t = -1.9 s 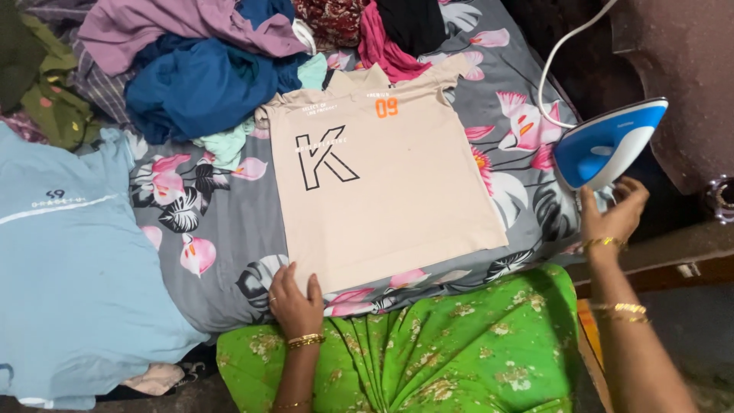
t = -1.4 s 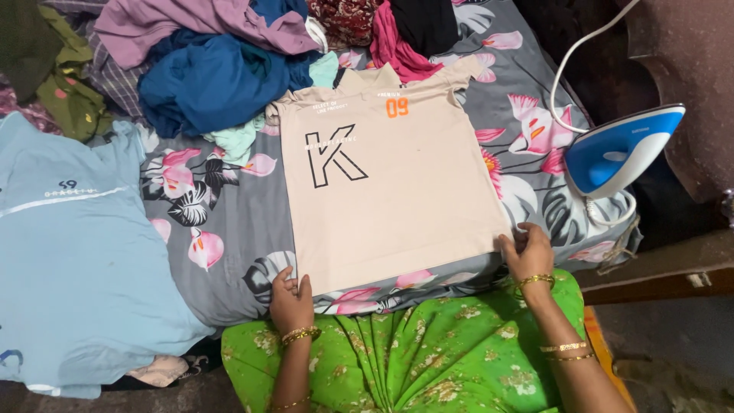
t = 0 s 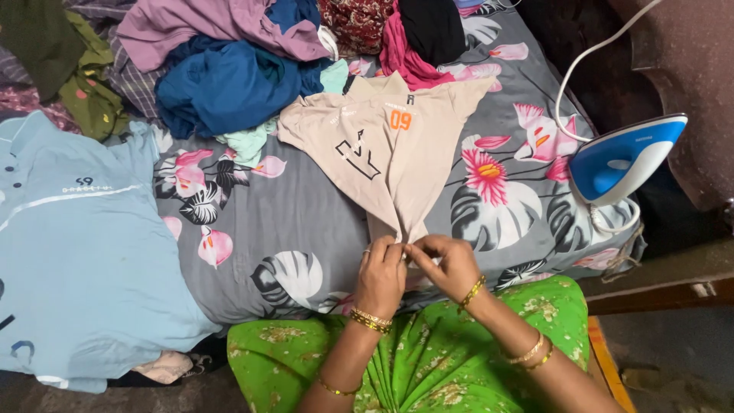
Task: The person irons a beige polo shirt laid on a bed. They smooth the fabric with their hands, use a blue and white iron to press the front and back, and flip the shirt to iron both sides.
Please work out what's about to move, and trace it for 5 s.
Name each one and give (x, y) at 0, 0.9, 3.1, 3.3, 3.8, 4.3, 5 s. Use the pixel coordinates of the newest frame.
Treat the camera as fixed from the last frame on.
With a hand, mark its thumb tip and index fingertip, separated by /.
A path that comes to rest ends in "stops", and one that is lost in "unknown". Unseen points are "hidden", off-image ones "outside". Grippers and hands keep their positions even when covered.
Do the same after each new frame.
beige polo shirt: (388, 155) (378, 157) (430, 165) (398, 163) (365, 4) (391, 172) (397, 178)
left hand: (403, 259)/(401, 247) (302, 246)/(315, 228) (53, 12)/(53, 29) outside/(180, 12) (117, 12)/(148, 14) (292, 242)/(298, 240) (307, 269)/(300, 261)
right hand: (408, 251)/(411, 248) (421, 104)/(422, 103) unknown

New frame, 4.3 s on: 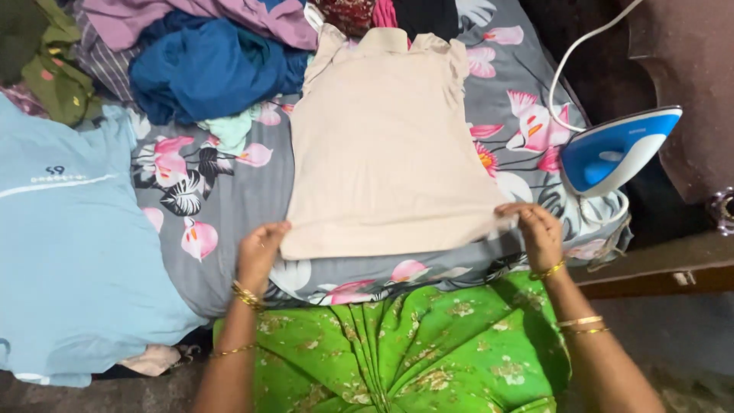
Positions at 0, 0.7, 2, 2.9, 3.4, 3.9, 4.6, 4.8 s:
blue and white iron: (615, 151) (615, 151) (615, 151) (616, 150) (555, 182) (475, 216) (467, 184) (470, 219)
left hand: (281, 228)/(286, 226) (297, 256)/(289, 247) (376, 238)/(354, 209) (307, 260)/(285, 240) (305, 264)/(285, 245) stops
right hand: (525, 212)/(510, 212) (509, 234)/(513, 223) (409, 231)/(422, 199) (592, 187)/(624, 188) (568, 173)/(574, 181) (474, 195)/(486, 176) (464, 160)/(478, 145) (468, 199)/(481, 180)

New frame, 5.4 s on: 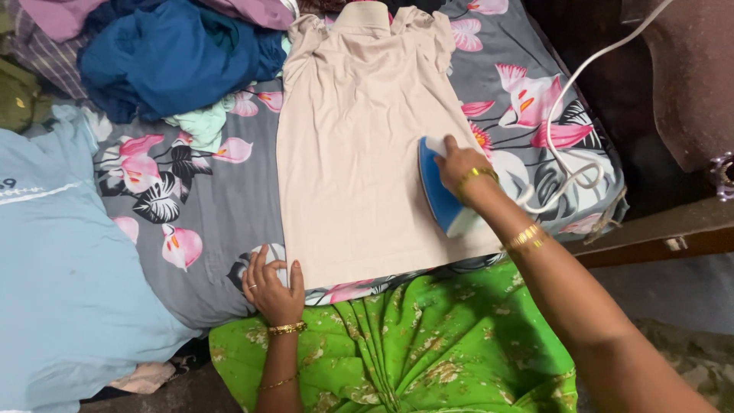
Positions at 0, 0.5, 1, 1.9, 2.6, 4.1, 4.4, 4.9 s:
blue and white iron: (450, 186) (440, 182) (441, 228) (416, 224) (385, 184) (342, 191) (346, 245) (306, 230)
right hand: (438, 158)/(451, 145) (427, 155)/(439, 141) (432, 204)/(440, 180) (410, 200)/(417, 177) (375, 153)/(387, 138) (333, 166)/(340, 144) (341, 227)/(338, 199) (294, 205)/(299, 184)

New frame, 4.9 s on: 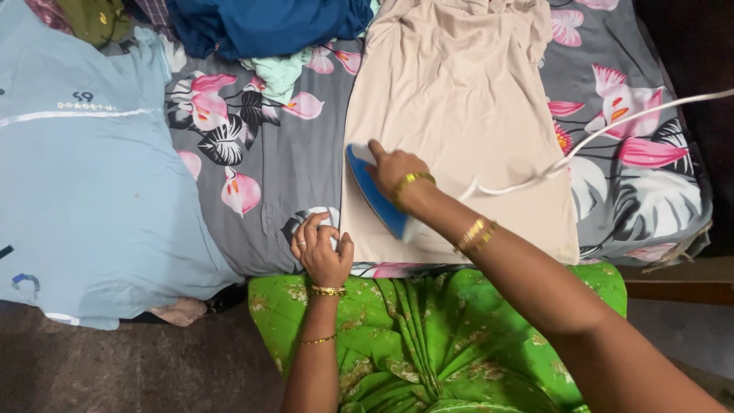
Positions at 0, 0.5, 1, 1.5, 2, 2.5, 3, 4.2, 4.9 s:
blue and white iron: (384, 192) (377, 206) (406, 235) (488, 240) (577, 219) (617, 173) (699, 127) (663, 114) (663, 114)
left hand: (345, 234)/(337, 238) (343, 236)/(337, 237) (340, 234)/(329, 229) (344, 235)/(331, 228) (343, 236)/(332, 228) (341, 236)/(331, 227) (339, 237)/(331, 229) (343, 236)/(333, 230) (346, 184)/(335, 194)
right hand: (368, 166)/(373, 146) (358, 194)/(352, 165) (389, 238)/(371, 209) (472, 242)/(453, 214) (566, 207)/(569, 172) (615, 149)/(634, 129) (684, 152)/(721, 151) (640, 151)/(673, 152) (552, 186)/(551, 198)

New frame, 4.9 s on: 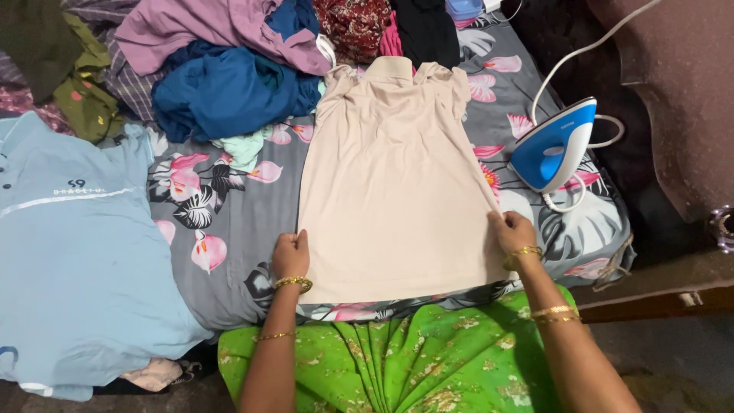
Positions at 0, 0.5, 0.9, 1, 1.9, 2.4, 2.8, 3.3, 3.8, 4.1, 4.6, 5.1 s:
beige polo shirt: (398, 184) (407, 216) (409, 230) (410, 231) (405, 208) (399, 207) (401, 204) (395, 203) (395, 203) (395, 203) (395, 203) (396, 212)
left hand: (305, 232)/(298, 242) (305, 305)/(294, 312) (317, 339)/(304, 342) (318, 340)/(305, 342) (337, 211)/(341, 193) (267, 181)/(254, 169) (254, 186)/(237, 184) (322, 238)/(295, 221) (304, 245)/(303, 226) (322, 235)/(317, 218) (351, 221)/(323, 199) (350, 226)/(324, 202)
right hand: (490, 214)/(494, 225) (531, 279)/(533, 285) (525, 314)/(538, 315) (525, 315)/(539, 316) (438, 210)/(460, 181) (440, 212)/(459, 182) (440, 212)/(458, 183) (442, 210)/(460, 181) (444, 209)/(463, 182) (432, 221)/(453, 194) (454, 205)/(470, 184) (479, 166)/(481, 159)

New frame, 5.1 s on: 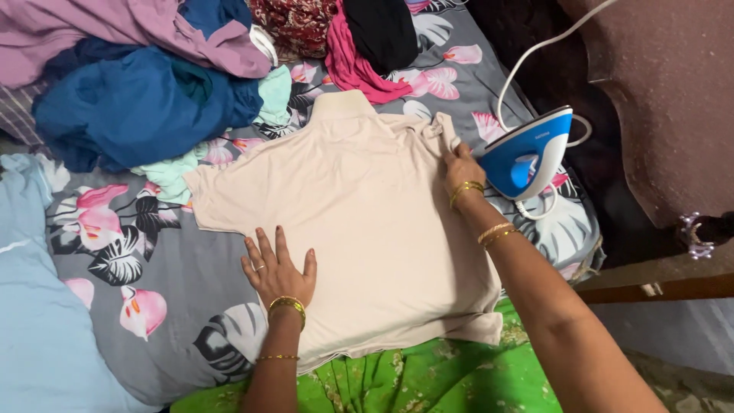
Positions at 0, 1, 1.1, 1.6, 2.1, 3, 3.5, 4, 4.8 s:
right hand: (446, 162)/(448, 154) (424, 136)/(434, 113) (428, 128)/(434, 116) (381, 148)/(397, 122) (330, 209)/(320, 179) (312, 124)/(309, 105) (330, 222)/(340, 185) (370, 221)/(395, 189) (410, 238)/(433, 207)

